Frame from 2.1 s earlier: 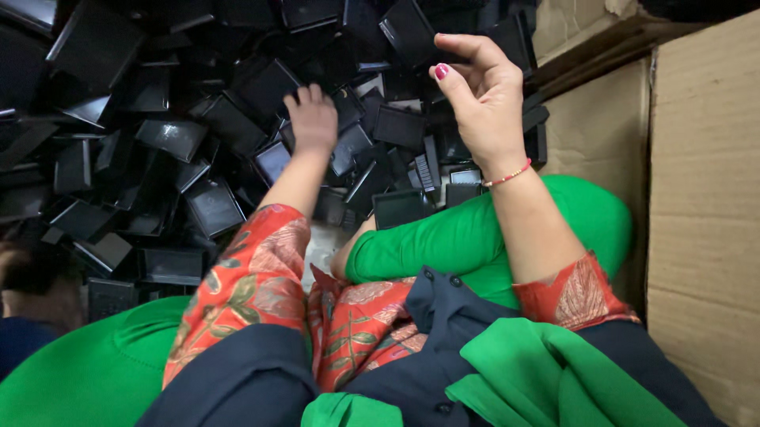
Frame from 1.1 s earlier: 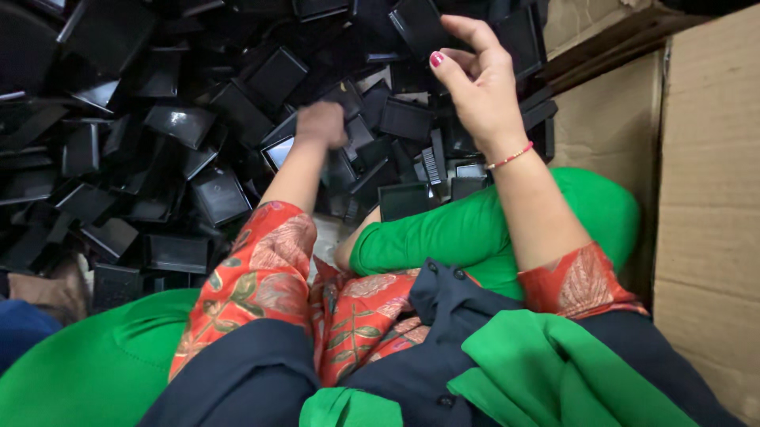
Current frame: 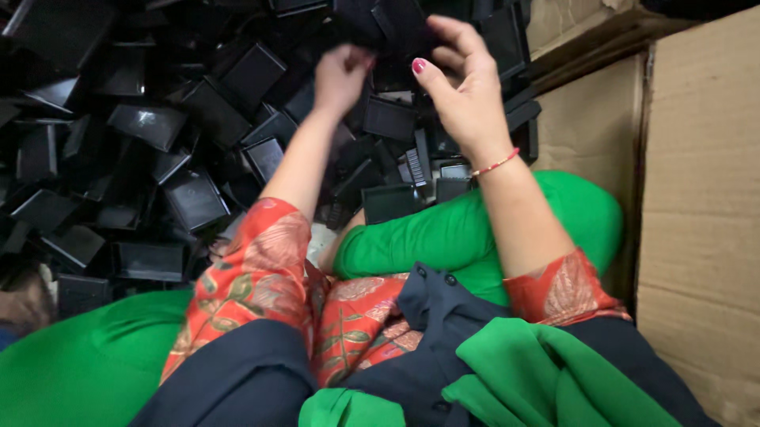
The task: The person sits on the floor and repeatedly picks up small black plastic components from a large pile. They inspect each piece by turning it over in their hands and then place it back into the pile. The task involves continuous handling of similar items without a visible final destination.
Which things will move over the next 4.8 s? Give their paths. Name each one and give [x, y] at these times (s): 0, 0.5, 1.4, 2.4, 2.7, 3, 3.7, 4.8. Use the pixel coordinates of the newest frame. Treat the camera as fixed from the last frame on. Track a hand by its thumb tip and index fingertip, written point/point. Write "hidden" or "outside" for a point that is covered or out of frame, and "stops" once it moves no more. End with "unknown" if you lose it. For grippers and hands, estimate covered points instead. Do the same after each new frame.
black ribbed plastic case half: [362, 26] [488, 21] [467, 39] [474, 6] outside [426, 0] [428, 15] hidden
black plastic case lid: hidden hidden hidden [421, 16] outside [389, 11] [395, 20] hidden
left hand: [372, 53]/[372, 50] [312, 29]/[299, 23] [285, 54]/[270, 46] [403, 24]/[392, 1] [376, 46]/outside [406, 58]/outside [446, 78]/outside outside
right hand: [416, 69]/[433, 19] [462, 36]/outside [447, 48]/[472, 8] [463, 14]/outside [426, 27]/outside [435, 41]/outside [467, 89]/outside outside

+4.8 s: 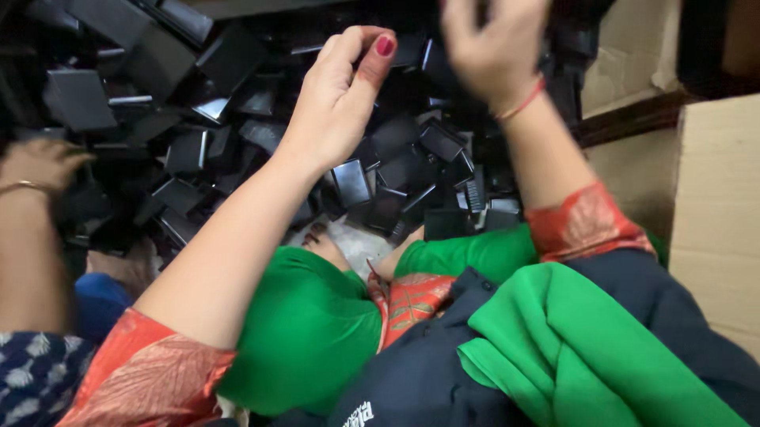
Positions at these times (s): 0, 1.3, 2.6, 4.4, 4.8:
black ribbed plastic case half: hidden [418, 81] [492, 63] hidden hidden
left hand: [384, 49]/[387, 43] [442, 42]/[444, 46] [512, 54]/[496, 26] [374, 11]/outside [372, 27]/[377, 14]
right hand: [447, 24]/outside [466, 55]/[458, 69] [511, 98]/[520, 32] unknown

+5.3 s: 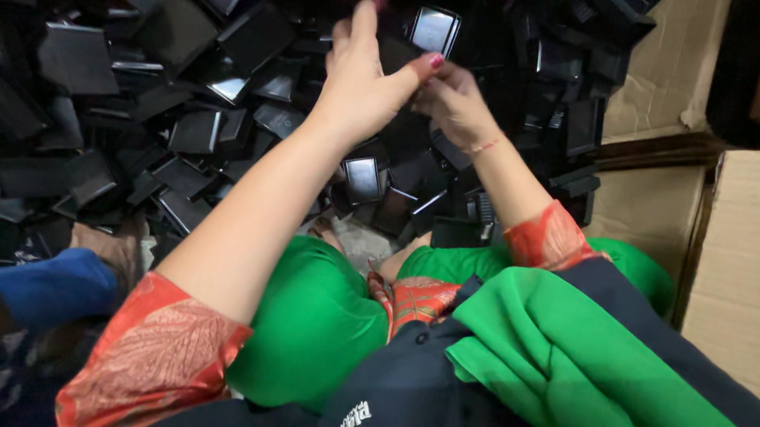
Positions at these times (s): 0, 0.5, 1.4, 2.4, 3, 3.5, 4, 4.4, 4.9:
black ribbed plastic case half: [401, 59] [398, 82] [508, 86] [518, 102] [511, 5] hidden hidden hidden hidden
black plastic case lid: hidden hidden [514, 113] [525, 109] [518, 13] hidden hidden hidden hidden
black ribbed plastic case half: hidden hidden hidden hidden hidden hidden [428, 45] [450, 57] [429, 32]
left hand: [434, 63]/outside [419, 65]/outside [522, 96]/[512, 43] [517, 77]/[491, 24] outside [439, 73]/[425, 52] [426, 83]/[412, 64] [436, 47]/[401, 5] [470, 71]/outside
right hand: [420, 81]/[410, 70] [351, 114]/[360, 77] [530, 101]/[543, 50] [508, 143]/[531, 70] [527, 64]/[557, 37] [461, 41]/[463, 35] [413, 97]/[418, 81] [459, 100]/[462, 96] [438, 92]/[433, 68]

